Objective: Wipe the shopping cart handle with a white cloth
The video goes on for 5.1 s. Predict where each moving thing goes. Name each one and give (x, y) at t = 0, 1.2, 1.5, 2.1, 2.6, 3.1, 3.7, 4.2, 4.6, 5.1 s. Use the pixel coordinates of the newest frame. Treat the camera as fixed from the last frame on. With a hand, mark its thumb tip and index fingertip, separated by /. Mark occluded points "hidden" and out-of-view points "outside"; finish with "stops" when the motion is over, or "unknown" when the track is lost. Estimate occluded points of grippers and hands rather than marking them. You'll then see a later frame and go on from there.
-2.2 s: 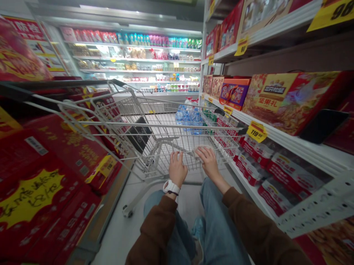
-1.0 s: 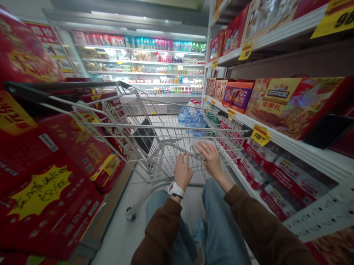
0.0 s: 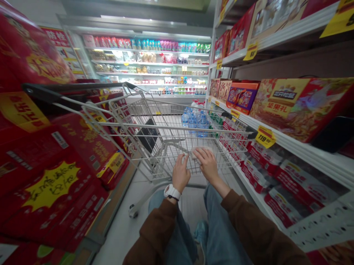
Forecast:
metal shopping cart: (173, 143) (176, 144) (176, 144) (177, 143) (176, 144) (175, 142) (174, 142) (175, 140) (177, 139) (180, 140)
white cloth: (201, 154) (198, 152) (197, 147) (194, 146) (191, 144) (185, 148) (178, 148) (177, 147) (182, 153) (181, 147)
left hand: (184, 170)/(188, 156) (177, 170)/(179, 155) (177, 170)/(180, 155) (179, 171)/(181, 155) (178, 171)/(181, 155) (163, 169)/(162, 156) (159, 173)/(161, 158) (161, 172)/(164, 157) (164, 172)/(166, 156) (170, 173)/(173, 158)
right hand: (203, 162)/(192, 152) (202, 159)/(190, 151) (200, 155)/(189, 146) (196, 155)/(185, 146) (192, 152)/(181, 144) (189, 158)/(177, 149) (182, 156)/(170, 149) (180, 156)/(168, 147) (185, 161)/(173, 153) (182, 156)/(171, 148)

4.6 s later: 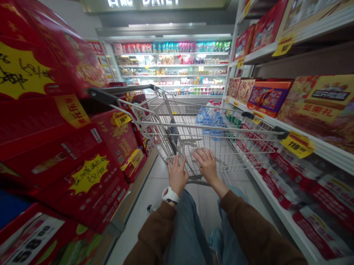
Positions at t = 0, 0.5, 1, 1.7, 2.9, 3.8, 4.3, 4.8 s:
metal shopping cart: (196, 140) (199, 141) (201, 140) (209, 139) (217, 138) stops
white cloth: (201, 155) (201, 149) (204, 147) (211, 152) (206, 148) (208, 145) (203, 129) (198, 130)
left hand: (183, 172)/(185, 157) (189, 174)/(191, 159) (196, 172)/(198, 160) (203, 173)/(204, 165) (184, 156)/(190, 138) (187, 160)/(192, 143) (185, 158)/(189, 141) (181, 154)/(185, 136)
right hand: (204, 163)/(193, 154) (202, 158)/(191, 150) (204, 155)/(194, 148) (215, 162)/(203, 153) (207, 155)/(196, 149) (209, 153)/(198, 146) (203, 138)/(193, 130) (198, 137)/(187, 129)

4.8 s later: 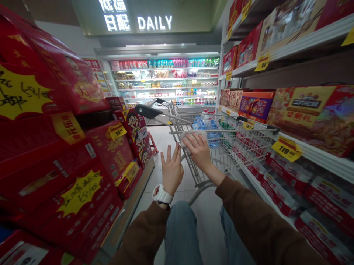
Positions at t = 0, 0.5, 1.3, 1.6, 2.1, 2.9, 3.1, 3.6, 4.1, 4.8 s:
metal shopping cart: (211, 147) (212, 147) (210, 148) (210, 149) (210, 147) (212, 147) (213, 145) (214, 142) (209, 141) (201, 137)
white cloth: (193, 140) (184, 130) (177, 123) (170, 121) (147, 110) (194, 139) (201, 142) (213, 126) (210, 123) (221, 121)
left hand: (177, 164)/(181, 146) (176, 160)/(180, 144) (163, 154)/(166, 136) (154, 147)/(153, 128) (145, 140)/(142, 124) (176, 151)/(179, 133) (182, 148)/(186, 131) (185, 121)/(185, 119) (187, 120)/(185, 118) (223, 126)/(223, 110)
right hand: (193, 147)/(182, 140) (187, 139)/(176, 133) (176, 131)/(164, 123) (170, 129)/(158, 122) (145, 118)/(131, 112) (198, 148)/(186, 145) (205, 149)/(193, 143) (214, 138)/(205, 125) (211, 134)/(205, 122) (228, 130)/(220, 114)

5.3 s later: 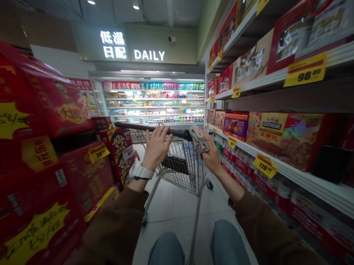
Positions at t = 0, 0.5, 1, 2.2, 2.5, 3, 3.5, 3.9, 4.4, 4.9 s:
metal shopping cart: (177, 160) (177, 159) (179, 156) (183, 156) (181, 157) (175, 158) (179, 157) (184, 156) (187, 155) (184, 157)
white cloth: (199, 138) (215, 129) (223, 128) (207, 128) (192, 128) (168, 128) (171, 132) (234, 126) (190, 126) (222, 124)
left hand: (170, 135)/(170, 127) (197, 139)/(196, 126) (181, 137)/(180, 125) (155, 139)/(156, 126) (147, 140)/(147, 127) (139, 143)/(140, 128) (142, 142)/(141, 127) (154, 139)/(153, 126) (173, 138)/(173, 127) (159, 137)/(158, 124)
right hand: (203, 149)/(198, 132) (218, 139)/(214, 121) (221, 137)/(212, 124) (204, 138)/(198, 120) (186, 136)/(180, 119) (164, 138)/(157, 124) (175, 145)/(159, 135) (231, 138)/(229, 121) (193, 138)/(181, 127) (227, 127)/(221, 121)

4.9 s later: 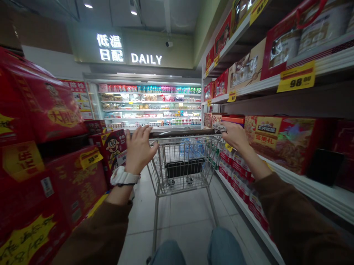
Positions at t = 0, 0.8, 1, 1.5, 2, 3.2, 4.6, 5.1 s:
white cloth: (220, 128) (148, 135) (169, 139) (183, 140) (189, 177) (198, 222) (193, 235) (197, 230)
left hand: (156, 142)/(155, 129) (124, 135)/(133, 135) (126, 138)/(130, 135) (175, 145)/(181, 133) (186, 182)/(183, 173) (194, 224)/(187, 211) (191, 227)/(192, 217) (198, 235)/(190, 218)
right hand: (225, 131)/(218, 125) (150, 150)/(136, 138) (174, 151)/(160, 141) (189, 150)/(180, 138) (194, 181)/(200, 187) (204, 220)/(205, 213) (200, 244)/(190, 231) (206, 226)/(201, 215)

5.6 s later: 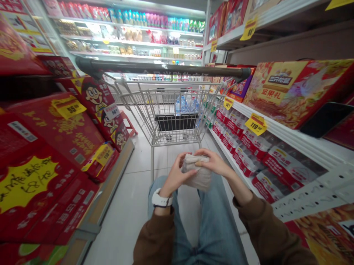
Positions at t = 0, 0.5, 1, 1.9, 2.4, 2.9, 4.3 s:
white cloth: (197, 172) (200, 166) (199, 174) (197, 166) (196, 166) (195, 147) (239, 72)
left hand: (197, 171)/(189, 155) (197, 163)/(194, 162) (195, 157)/(196, 159) (192, 160)/(191, 159) (182, 156)/(186, 165) (191, 150)/(179, 149) (179, 84)/(177, 57)
right hand: (196, 164)/(194, 156) (199, 155)/(200, 154) (200, 159)/(199, 158) (199, 160)/(198, 157) (207, 163)/(209, 165) (216, 149)/(195, 151) (235, 82)/(228, 61)

